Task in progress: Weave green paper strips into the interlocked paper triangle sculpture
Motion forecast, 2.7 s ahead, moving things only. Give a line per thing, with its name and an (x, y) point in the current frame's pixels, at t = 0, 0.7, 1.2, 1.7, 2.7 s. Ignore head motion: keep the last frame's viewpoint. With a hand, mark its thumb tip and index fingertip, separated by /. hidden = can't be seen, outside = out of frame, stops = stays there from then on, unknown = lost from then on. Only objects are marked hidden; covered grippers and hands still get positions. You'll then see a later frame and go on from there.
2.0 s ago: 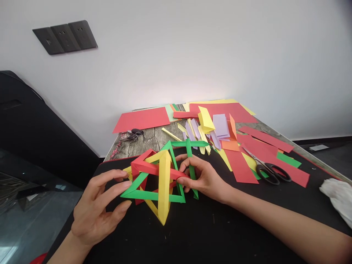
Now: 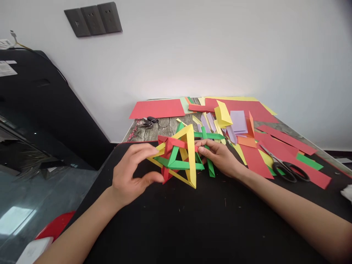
interlocked paper triangle sculpture: (177, 155) (176, 158) (181, 157) (188, 166) (177, 154)
folded green paper strip: (208, 153) (210, 156) (214, 158) (215, 158) (210, 151)
left hand: (165, 177)/(160, 151) (140, 160)/(149, 148) (161, 182)/(172, 174) (169, 179)/(169, 157) (165, 163)/(158, 146)
right hand: (197, 147)/(194, 150) (200, 150)/(200, 154) (202, 153)/(203, 155) (205, 151)/(203, 154) (197, 154)/(199, 149)

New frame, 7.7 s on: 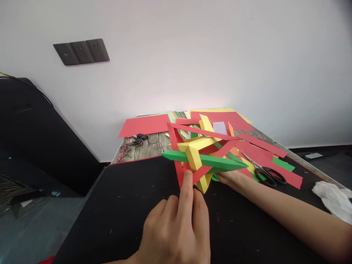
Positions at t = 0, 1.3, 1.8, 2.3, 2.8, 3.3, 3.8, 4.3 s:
interlocked paper triangle sculpture: (198, 155) (208, 149) (205, 151) (207, 152) (205, 151) (205, 151) (204, 151) (201, 153)
left hand: (190, 204)/(195, 193) (208, 199)/(207, 190) (193, 177)/(196, 167) (191, 171)/(199, 168) (186, 169)/(200, 163) (191, 173)/(185, 141) (189, 173)/(185, 140) (188, 174)/(191, 136)

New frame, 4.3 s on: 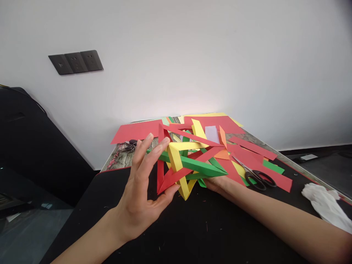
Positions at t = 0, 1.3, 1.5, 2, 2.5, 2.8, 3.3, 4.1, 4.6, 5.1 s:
interlocked paper triangle sculpture: (185, 159) (183, 158) (183, 158) (175, 160) (162, 160) (156, 163) (156, 164) (156, 166) (158, 167) (159, 166)
folded green paper strip: hidden hidden hidden hidden (196, 165) (196, 167) (194, 168) (192, 173) stops
left hand: (171, 182)/(162, 144) (170, 180)/(152, 146) (172, 182)/(147, 144) (162, 175)/(161, 142) (145, 173)/(139, 150) (149, 174)/(142, 159) (148, 175)/(141, 161) (146, 176)/(141, 154) stops
right hand: (186, 167)/(185, 157) (183, 165)/(184, 161) (183, 166)/(184, 161) (184, 164)/(182, 157) (182, 164)/(184, 154) (181, 170)/(183, 156) (178, 179)/(181, 159) (180, 165)/(179, 162) (174, 179)/(179, 162) (178, 173)/(180, 162)

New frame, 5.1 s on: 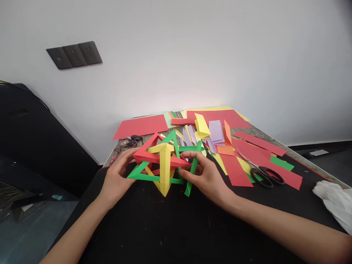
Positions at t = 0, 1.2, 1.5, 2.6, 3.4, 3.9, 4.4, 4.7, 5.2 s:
interlocked paper triangle sculpture: (160, 161) (162, 161) (165, 161) (177, 163) (178, 163) (183, 164) (182, 173) (181, 175) (175, 163)
left hand: (146, 169)/(140, 149) (143, 169)/(139, 149) (147, 174)/(140, 150) (156, 200)/(167, 197) (157, 216)/(164, 196) (161, 224)/(174, 208) (167, 224)/(174, 228) (174, 230)/(179, 224) (161, 200)/(168, 195)
right hand: (179, 169)/(181, 157) (179, 165)/(182, 157) (180, 164)/(182, 156) (185, 160)/(184, 167) (179, 173)/(175, 165) (174, 178)/(168, 173) (179, 175)/(176, 173) (180, 177)/(186, 178) (178, 168)/(178, 165)

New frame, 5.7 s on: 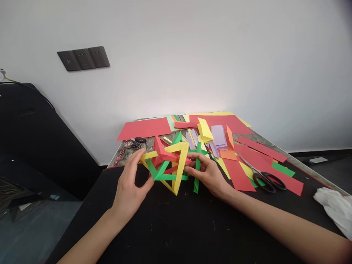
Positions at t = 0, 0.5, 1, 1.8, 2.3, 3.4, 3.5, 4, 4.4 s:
interlocked paper triangle sculpture: (167, 161) (166, 163) (160, 173) (160, 177) (161, 177) (162, 176) (161, 176) (161, 174) (161, 173)
folded green paper strip: (197, 167) (197, 167) (194, 174) stops
left hand: (152, 173)/(146, 150) (152, 171)/(147, 153) (144, 186)/(144, 164) (145, 189)/(136, 165) (147, 188)/(141, 170) (149, 189)/(140, 166) (149, 188)/(139, 165) stops
right hand: (184, 168)/(185, 158) (182, 167)/(184, 158) (180, 178)/(179, 165) (179, 182)/(178, 167) (180, 178)/(179, 168) (180, 176)/(181, 170) (180, 176)/(181, 170) (179, 173)/(181, 168) (179, 175)/(180, 167)

